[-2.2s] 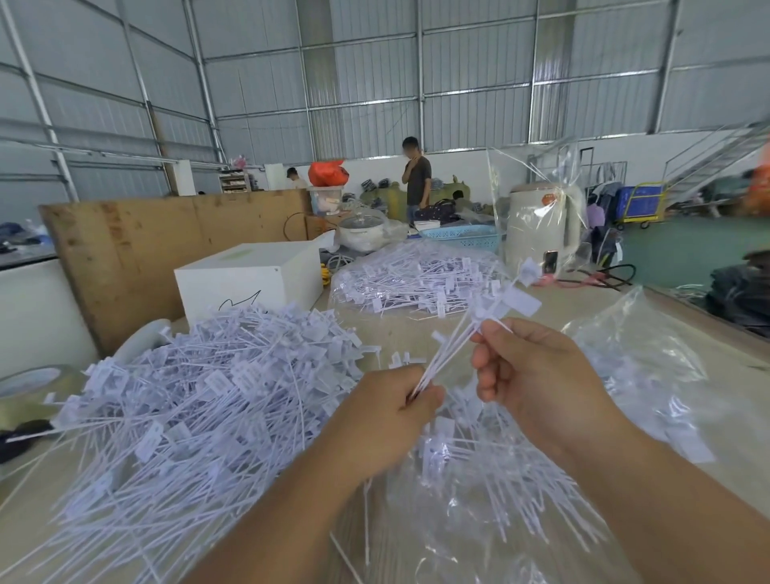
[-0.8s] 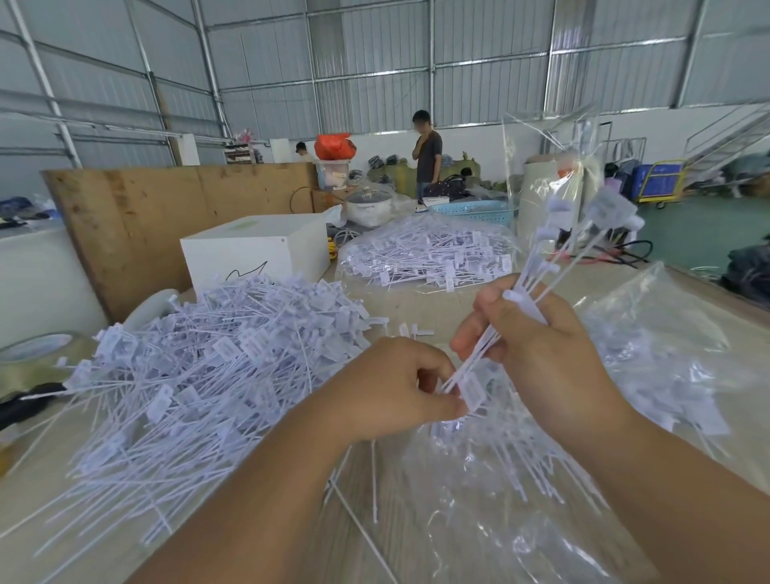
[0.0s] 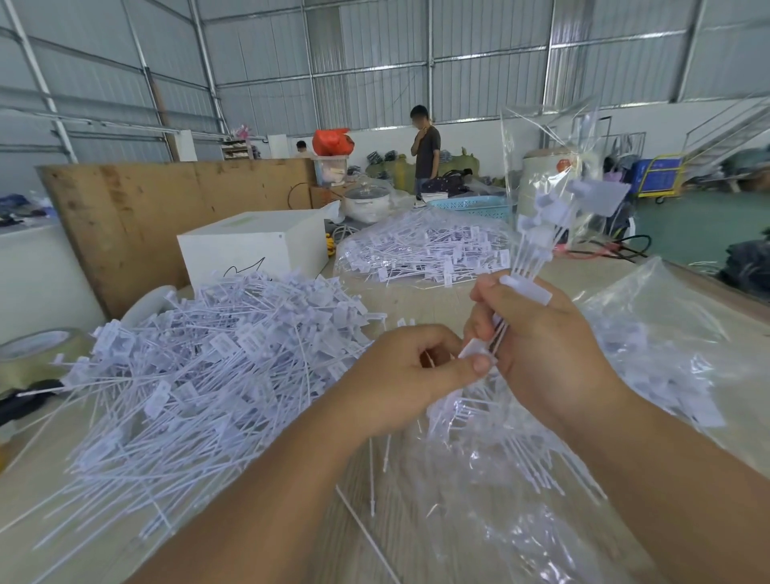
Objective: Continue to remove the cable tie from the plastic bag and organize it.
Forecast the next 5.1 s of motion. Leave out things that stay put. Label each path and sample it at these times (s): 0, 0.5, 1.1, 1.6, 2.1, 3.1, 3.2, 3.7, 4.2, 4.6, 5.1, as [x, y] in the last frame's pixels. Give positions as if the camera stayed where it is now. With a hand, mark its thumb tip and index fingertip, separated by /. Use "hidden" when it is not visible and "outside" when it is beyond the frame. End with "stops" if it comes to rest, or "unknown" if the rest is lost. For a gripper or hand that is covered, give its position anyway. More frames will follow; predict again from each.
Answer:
bundle of white tag cable ties: [526, 271] [517, 304] [508, 316] [493, 328] [429, 353] [462, 360] [475, 365] [462, 342] [459, 315] [399, 367] [391, 367]
single white tag cable tie: [496, 337] [485, 340] [443, 302] [406, 326] [389, 318] hidden hidden hidden hidden hidden hidden
left hand: [489, 360]/[471, 374] [476, 363]/[455, 362] [385, 285]/[390, 290] [329, 315]/[336, 306] [345, 244]/[367, 248] [419, 337]/[413, 348] [431, 347]/[424, 352] [420, 364]/[451, 363] [342, 407]/[364, 413] [374, 377]/[390, 360] [347, 356]/[350, 343]
right hand: [475, 278]/[473, 303] [475, 298]/[468, 315] [492, 274]/[483, 298] [465, 299]/[455, 326] [387, 359]/[396, 392] [408, 329]/[422, 362] [417, 329]/[423, 355] [425, 326]/[433, 348] [421, 300]/[418, 335] [376, 403]/[376, 402] [389, 388]/[399, 412]

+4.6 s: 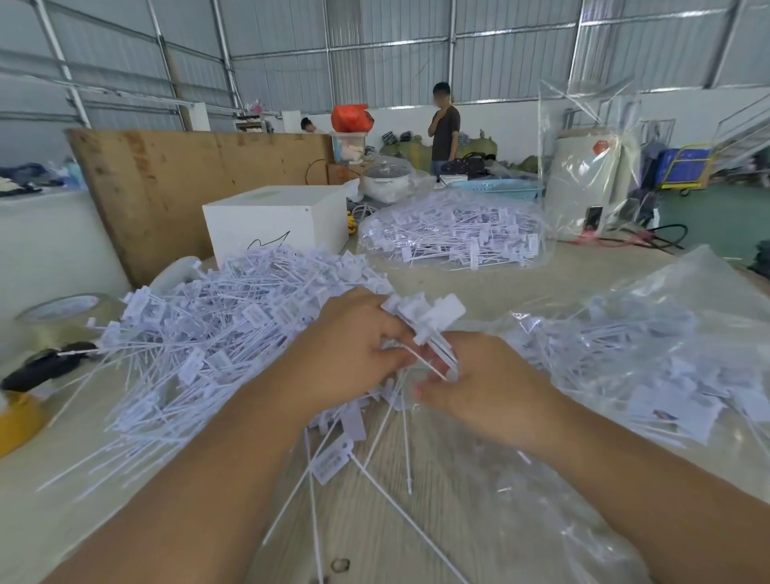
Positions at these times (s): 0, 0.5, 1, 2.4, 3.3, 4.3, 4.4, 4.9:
bundle of white tag cable ties: [439, 346] [431, 345] [435, 348] [421, 373] [487, 321] [495, 329] stops
left hand: [413, 354]/[429, 338] [386, 332]/[390, 319] [375, 346]/[397, 306] [390, 390]/[374, 357] [419, 344]/[382, 355] [456, 379]/[425, 362] [456, 380]/[413, 355] [408, 368]/[412, 362]
right hand: [415, 380]/[415, 379] [428, 366]/[437, 390] [426, 371]/[459, 391] [422, 415]/[438, 414] [477, 376]/[482, 376] [473, 369]/[474, 359] [473, 371]/[473, 360] [481, 371]/[479, 369]

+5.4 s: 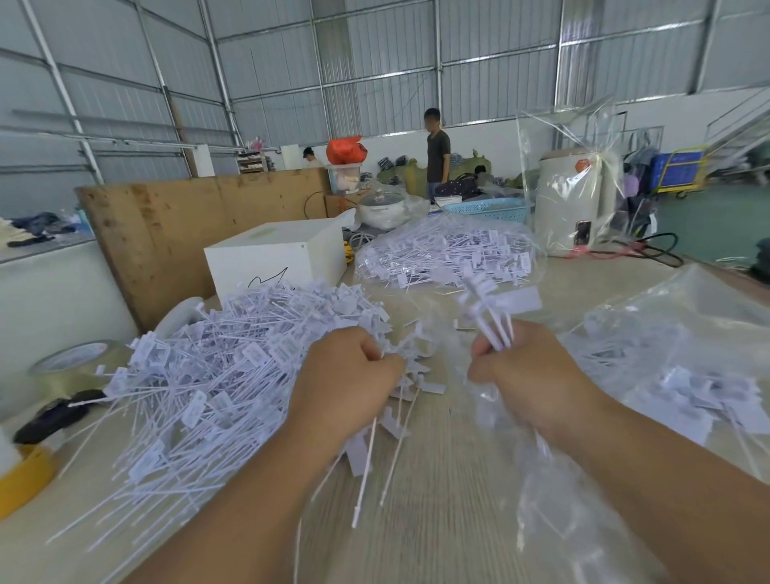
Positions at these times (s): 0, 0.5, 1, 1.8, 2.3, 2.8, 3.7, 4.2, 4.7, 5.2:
bundle of white tag cable ties: [503, 340] [482, 355] [497, 356] [429, 353] [425, 360] [479, 347] [514, 344] [505, 348] [493, 354] [467, 340]
left hand: [389, 359]/[378, 368] [454, 388]/[442, 386] [404, 330]/[407, 342] [353, 271]/[375, 272] [392, 293]/[414, 296] [419, 364]/[406, 377] [401, 388]/[392, 391] [390, 384]/[389, 373] [401, 368]/[393, 363] [438, 331]/[447, 347]
right hand: [472, 372]/[481, 365] [437, 330]/[454, 366] [455, 355]/[462, 368] [415, 378]/[404, 399] [401, 384]/[435, 405] [440, 338]/[453, 361] [475, 344]/[485, 351] [467, 348]/[476, 357] [457, 363]/[477, 362] [410, 343]/[440, 367]

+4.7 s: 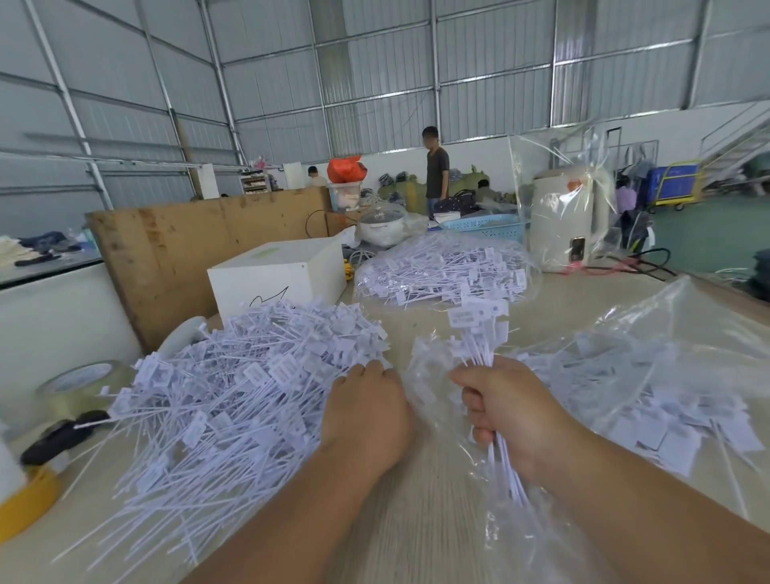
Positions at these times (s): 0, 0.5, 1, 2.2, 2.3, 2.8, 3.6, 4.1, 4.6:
bundle of white tag cable ties: [484, 373] [457, 361] [489, 338] [479, 329] [444, 366] [504, 319] [490, 317] [489, 330] [484, 322]
left hand: [397, 387]/[390, 382] [430, 352]/[439, 367] [483, 396]/[491, 364] [444, 413]/[435, 435] [414, 410]/[428, 432] [472, 450]/[464, 469] [484, 472]/[471, 464] [503, 481]/[500, 459] [487, 437]/[478, 461]
right hand: [450, 382]/[469, 382] [402, 365]/[431, 388] [449, 335]/[466, 372] [432, 333]/[448, 378] [414, 376]/[422, 404] [465, 307]/[467, 332] [439, 322]/[443, 335] [443, 333]/[444, 347] [435, 337]/[434, 357]

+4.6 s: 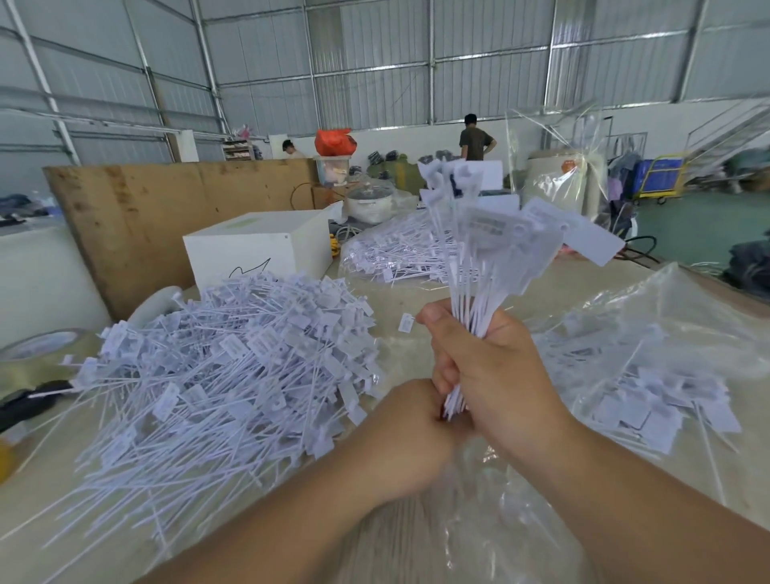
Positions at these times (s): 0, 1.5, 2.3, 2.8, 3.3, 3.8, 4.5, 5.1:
bundle of white tag cable ties: [478, 295] [494, 387] [477, 371] [468, 393] [457, 401] [465, 395] [466, 385] [466, 385]
clear plastic bag of cable ties: [584, 395] [564, 388] [579, 385] [570, 388] [568, 393] [568, 390] [564, 382] [564, 382]
small bunch of white tag cable ties: hidden hidden hidden hidden hidden hidden [412, 308] [431, 315]
left hand: [474, 414]/[465, 438] [401, 313]/[400, 355] [447, 346]/[422, 391] [458, 386]/[443, 427] [477, 459]/[447, 470] [418, 403]/[418, 393] [397, 332]/[401, 333] [416, 332]/[409, 336]
right hand: [426, 309]/[424, 330] [539, 397]/[540, 406] [470, 372]/[468, 386] [461, 403]/[486, 415] [424, 363]/[411, 344] [437, 377]/[431, 361] [431, 326]/[419, 322] [440, 339]/[439, 318]

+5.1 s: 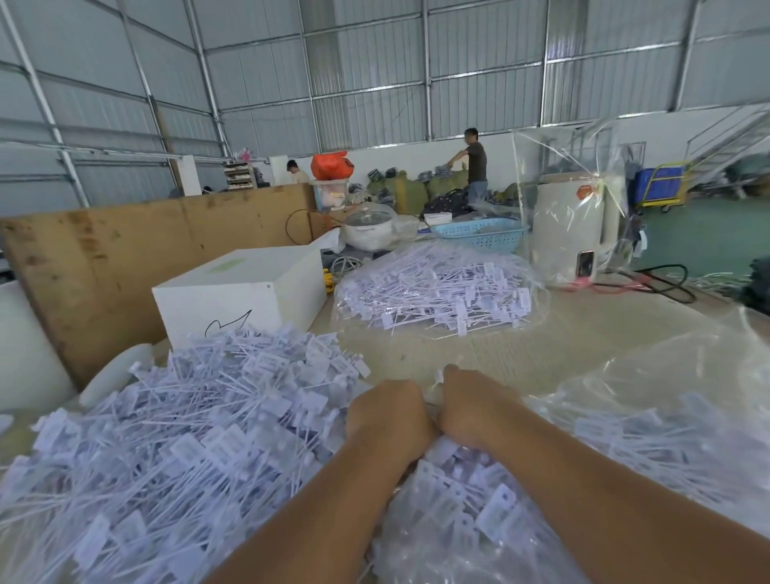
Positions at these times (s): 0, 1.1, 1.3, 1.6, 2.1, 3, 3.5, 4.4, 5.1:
small bunch of white tag cable ties: [438, 383] [398, 357] [402, 312] [412, 405] [427, 491] [403, 445] [383, 393] [378, 489] [380, 427]
left hand: [420, 409]/[412, 414] [404, 420]/[409, 421] [329, 390]/[335, 367] [346, 443]/[350, 422] [360, 473]/[357, 447] [350, 446]/[347, 463] [332, 415]/[313, 452] [355, 474]/[323, 425] [385, 487]/[345, 358]
right hand: [450, 417]/[447, 385] [427, 366]/[412, 364] [423, 320]/[399, 316] [445, 409]/[424, 412] [438, 525]/[473, 530] [379, 447]/[379, 478] [360, 389]/[364, 424] [355, 490]/[337, 509] [340, 453]/[331, 397]

